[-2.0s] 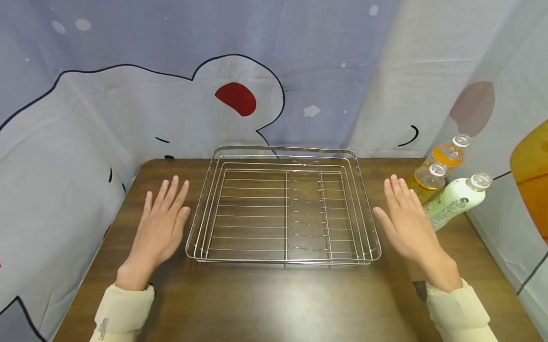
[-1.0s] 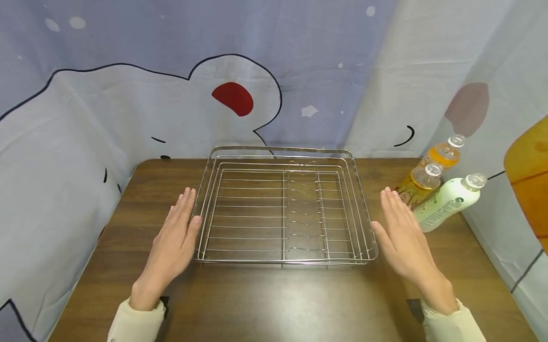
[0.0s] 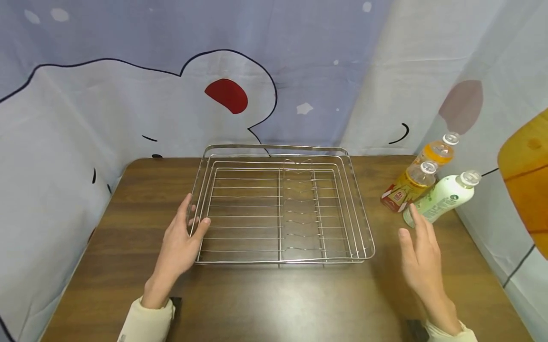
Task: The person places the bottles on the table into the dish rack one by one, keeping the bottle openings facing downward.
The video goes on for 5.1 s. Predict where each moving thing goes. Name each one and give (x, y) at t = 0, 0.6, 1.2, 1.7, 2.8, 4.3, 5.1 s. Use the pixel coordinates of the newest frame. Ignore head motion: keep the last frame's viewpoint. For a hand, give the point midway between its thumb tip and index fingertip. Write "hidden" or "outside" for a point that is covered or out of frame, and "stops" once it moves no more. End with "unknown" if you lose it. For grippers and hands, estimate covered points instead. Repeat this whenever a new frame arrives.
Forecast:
pale green plastic bottle: (441, 199) (441, 199) (441, 199) (439, 199) (443, 207) (418, 191) (401, 175)
right hand: (401, 214) (437, 218) (440, 210) (425, 205) (426, 211) (398, 198) (390, 185)

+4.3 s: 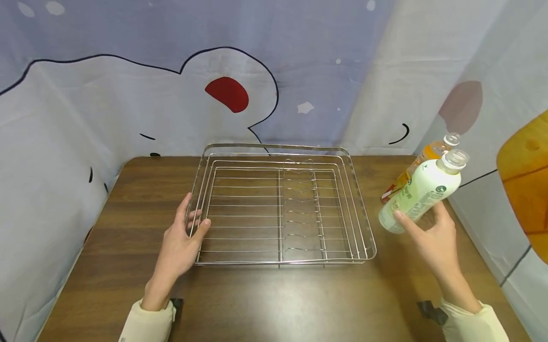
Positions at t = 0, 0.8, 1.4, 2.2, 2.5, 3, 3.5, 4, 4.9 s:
pale green plastic bottle: (421, 193) (405, 177) (383, 160) (365, 146) (364, 147) (363, 149) (361, 153) (356, 154) (350, 154)
right hand: (399, 199) (391, 186) (376, 169) (371, 151) (368, 150) (367, 151) (367, 154) (361, 154) (355, 151)

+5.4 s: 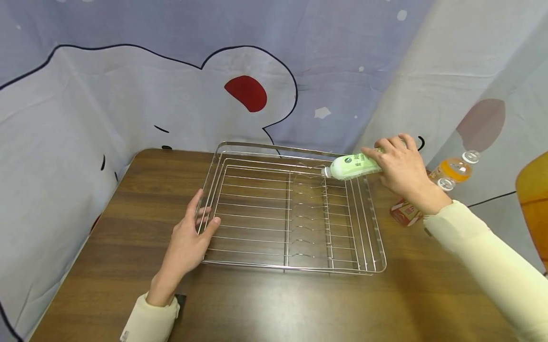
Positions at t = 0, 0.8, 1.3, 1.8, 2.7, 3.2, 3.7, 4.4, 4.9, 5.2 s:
right hand: (366, 162) (363, 161) (361, 161) (358, 161) (355, 165) (356, 165) (356, 165) (356, 165) (365, 162) (374, 167)

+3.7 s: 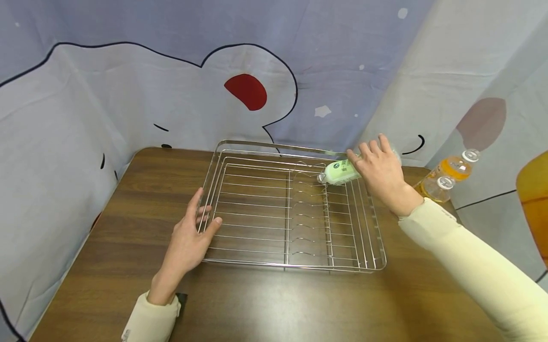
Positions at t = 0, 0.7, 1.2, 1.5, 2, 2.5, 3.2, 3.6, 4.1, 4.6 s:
right hand: (356, 163) (356, 164) (365, 161) (374, 165) (385, 173) (401, 175) (427, 186) (443, 186) (449, 188) (440, 191)

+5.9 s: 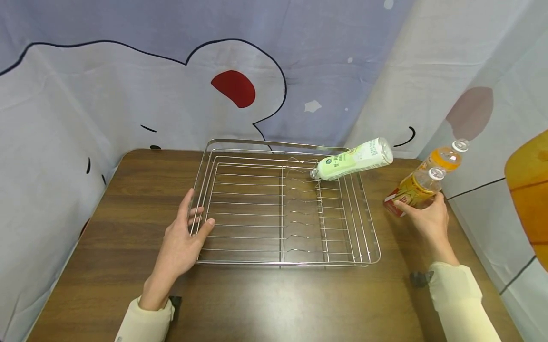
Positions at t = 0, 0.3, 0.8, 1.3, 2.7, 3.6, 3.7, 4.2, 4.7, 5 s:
clear bottle with yellow and red label: (415, 190) (415, 190) (415, 191) (416, 190) (419, 189) (420, 188) (418, 187) (407, 183) (394, 179) (386, 177)
right hand: (409, 196) (405, 197) (405, 199) (407, 201) (413, 199) (413, 192) (412, 191) (407, 185) (399, 182) (395, 181)

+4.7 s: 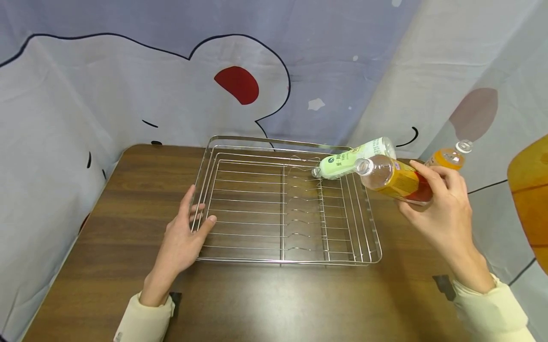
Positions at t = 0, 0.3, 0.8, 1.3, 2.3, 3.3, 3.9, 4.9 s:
clear bottle with yellow and red label: (399, 181) (391, 179) (377, 174) (362, 175) (360, 184) (359, 186) (355, 187) (348, 189)
right hand: (402, 183) (398, 182) (389, 178) (376, 176) (371, 179) (369, 179) (365, 178) (354, 180)

